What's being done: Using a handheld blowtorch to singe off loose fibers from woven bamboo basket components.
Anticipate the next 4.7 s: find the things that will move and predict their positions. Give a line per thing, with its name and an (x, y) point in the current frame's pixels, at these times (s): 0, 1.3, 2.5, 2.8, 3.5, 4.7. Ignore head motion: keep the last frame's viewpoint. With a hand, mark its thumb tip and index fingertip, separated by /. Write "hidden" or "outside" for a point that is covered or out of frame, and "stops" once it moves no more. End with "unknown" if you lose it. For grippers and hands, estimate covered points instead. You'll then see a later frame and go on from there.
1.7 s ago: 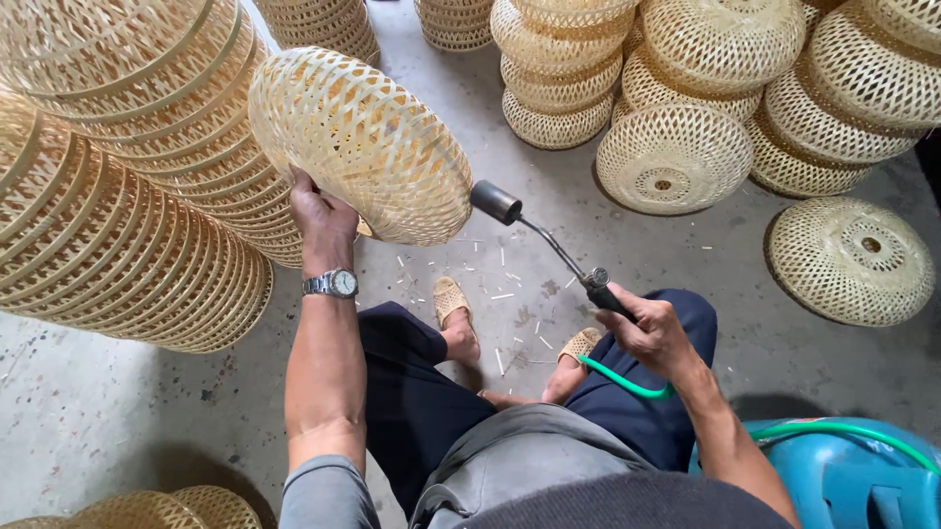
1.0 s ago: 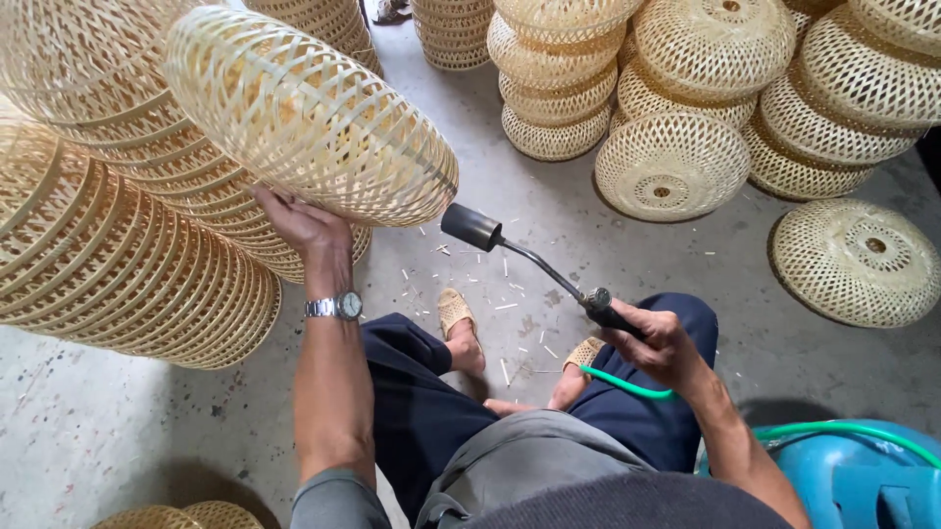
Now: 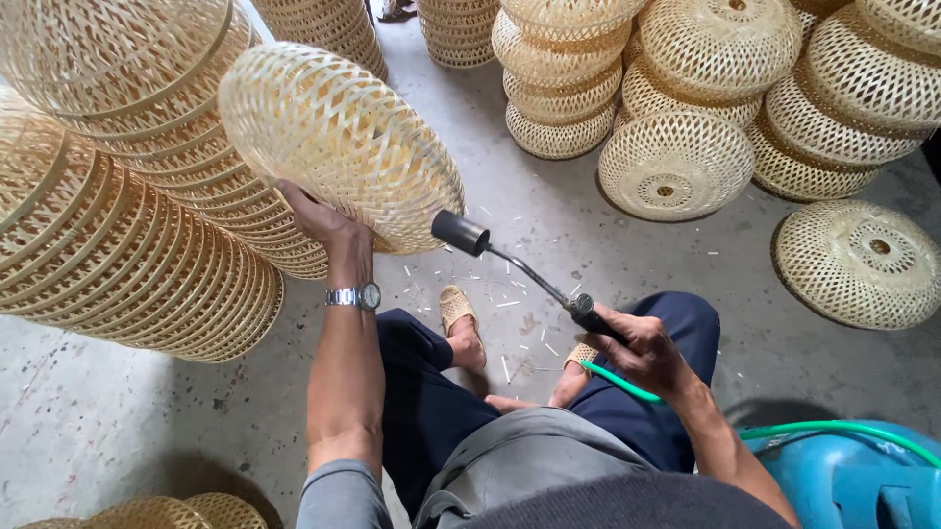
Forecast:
round woven bamboo shade: (341, 147) (345, 140) (354, 153) (336, 134) (295, 128) (349, 182)
blowtorch with green hose: (529, 273) (540, 271) (537, 274) (543, 258) (548, 262) (535, 277)
left hand: (276, 184)/(291, 159) (258, 168)/(287, 139) (257, 179)/(288, 153) (259, 191)/(268, 165) (239, 196)/(265, 150) (260, 187)/(274, 159)
right hand: (591, 337)/(586, 305) (597, 331)/(589, 299) (600, 339)/(590, 309) (601, 333)/(594, 299) (614, 328)/(605, 299) (602, 335)/(592, 304)

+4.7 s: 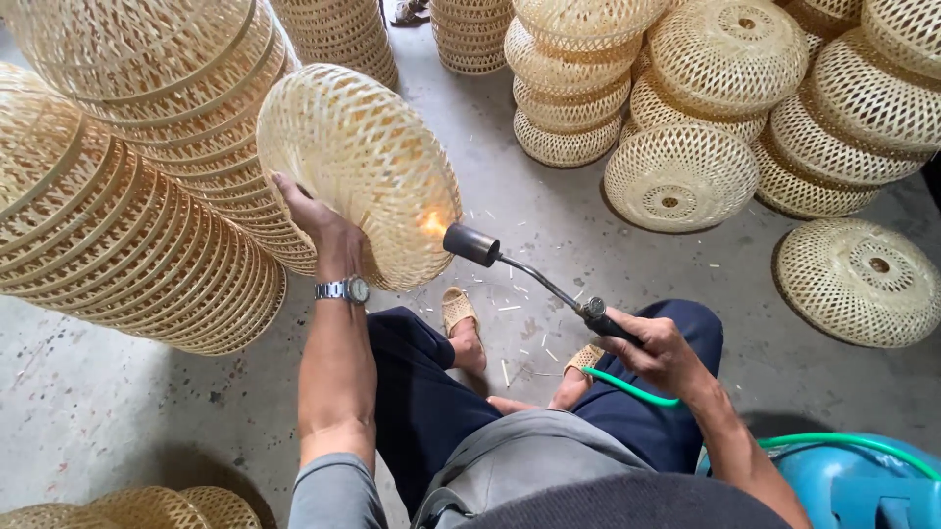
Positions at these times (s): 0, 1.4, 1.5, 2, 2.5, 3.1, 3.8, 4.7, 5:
round woven bamboo shade: (359, 173) (369, 149) (355, 126) (368, 136) (383, 158) (346, 126) (354, 120) (362, 138) (346, 138)
blowtorch with green hose: (541, 279) (547, 278) (553, 261) (536, 283) (571, 257) (580, 252) (558, 265) (547, 282) (537, 277)
left hand: (270, 173)/(285, 146) (274, 162)/(305, 145) (271, 169)/(298, 144) (289, 176)/(316, 155) (307, 163)/(324, 148) (265, 182)/(295, 145) (283, 166)/(304, 141) (271, 165)/(295, 142) (298, 176)/(309, 162)
right hand: (606, 340)/(597, 309) (617, 339)/(604, 312) (618, 337)/(606, 307) (603, 347)/(594, 318) (621, 335)/(619, 304) (633, 328)/(623, 308) (628, 341)/(618, 316) (616, 344)/(605, 316) (600, 342)/(592, 312)

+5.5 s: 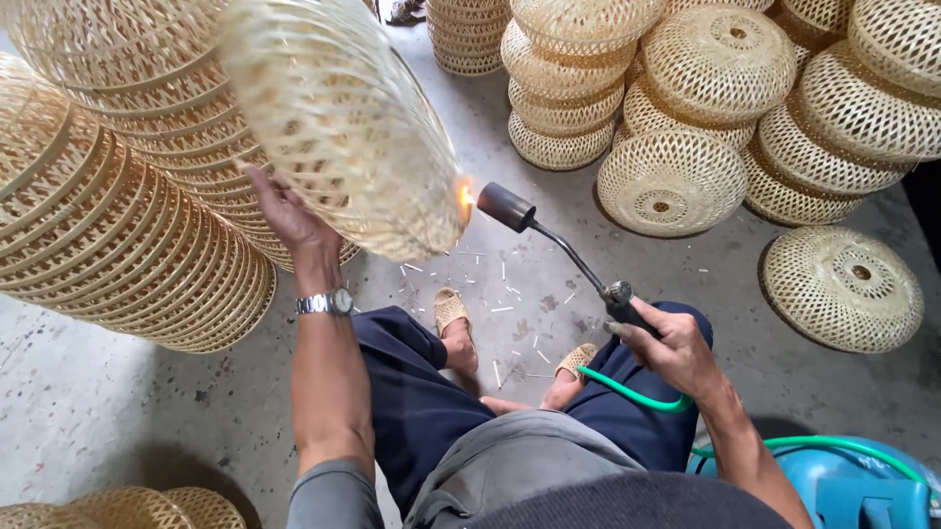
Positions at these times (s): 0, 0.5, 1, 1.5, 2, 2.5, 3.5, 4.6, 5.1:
round woven bamboo shade: (346, 123) (365, 161) (355, 148) (348, 143) (348, 132) (340, 126) (363, 124) (335, 132) (352, 113)
blowtorch with green hose: (566, 250) (542, 285) (557, 257) (550, 266) (561, 255) (542, 287) (560, 256) (564, 255) (557, 272)
left hand: (241, 181)/(264, 155) (291, 170)/(303, 149) (279, 174)/(299, 150) (268, 164)/(292, 136) (263, 167)/(295, 135) (256, 171)/(290, 136) (277, 167)/(308, 144) (268, 196)/(299, 170) (258, 173)/(302, 167)
right hand: (622, 335)/(615, 301) (611, 347)/(602, 314) (614, 336)/(609, 303) (614, 331)/(606, 298) (618, 326)/(612, 293) (613, 345)/(602, 312) (618, 334)/(611, 300) (629, 322)/(618, 294) (627, 339)/(616, 323)

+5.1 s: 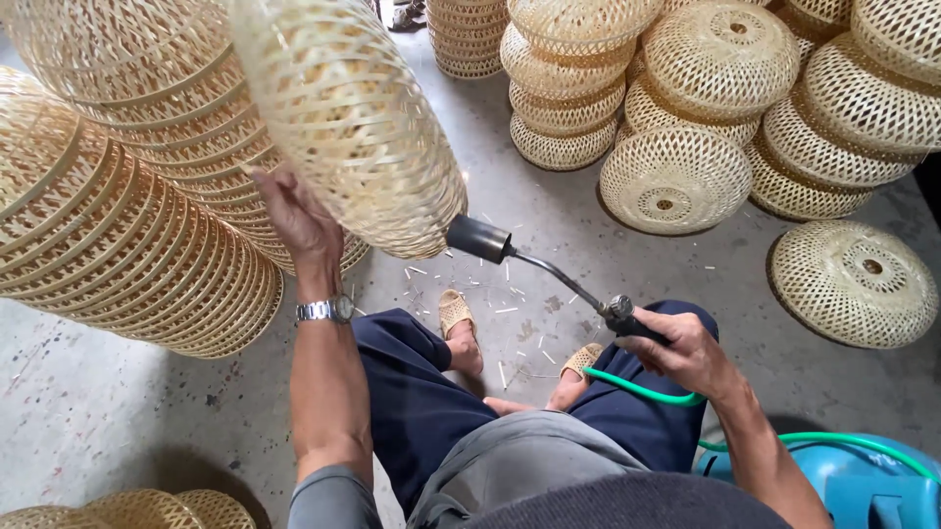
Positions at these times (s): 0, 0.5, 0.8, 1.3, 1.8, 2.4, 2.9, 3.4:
round woven bamboo shade: (348, 121) (378, 161) (358, 140) (371, 147) (353, 141) (365, 161) (355, 156) (370, 166)
blowtorch with green hose: (556, 273) (558, 256) (568, 255) (568, 260) (548, 277) (564, 252) (548, 247) (567, 229)
left hand: (257, 182)/(300, 175) (286, 177)/(313, 153) (280, 176)/(296, 154) (269, 166)/(304, 142) (303, 186)/(328, 180) (296, 189)/(320, 167) (294, 191)/(318, 168) (317, 190)/(323, 211)
right hand: (627, 340)/(616, 324) (617, 333)/(611, 300) (622, 330)/(616, 298) (628, 332)/(618, 305) (622, 348)/(610, 320) (624, 331)/(616, 298) (625, 319)/(616, 281) (646, 300)/(640, 257)

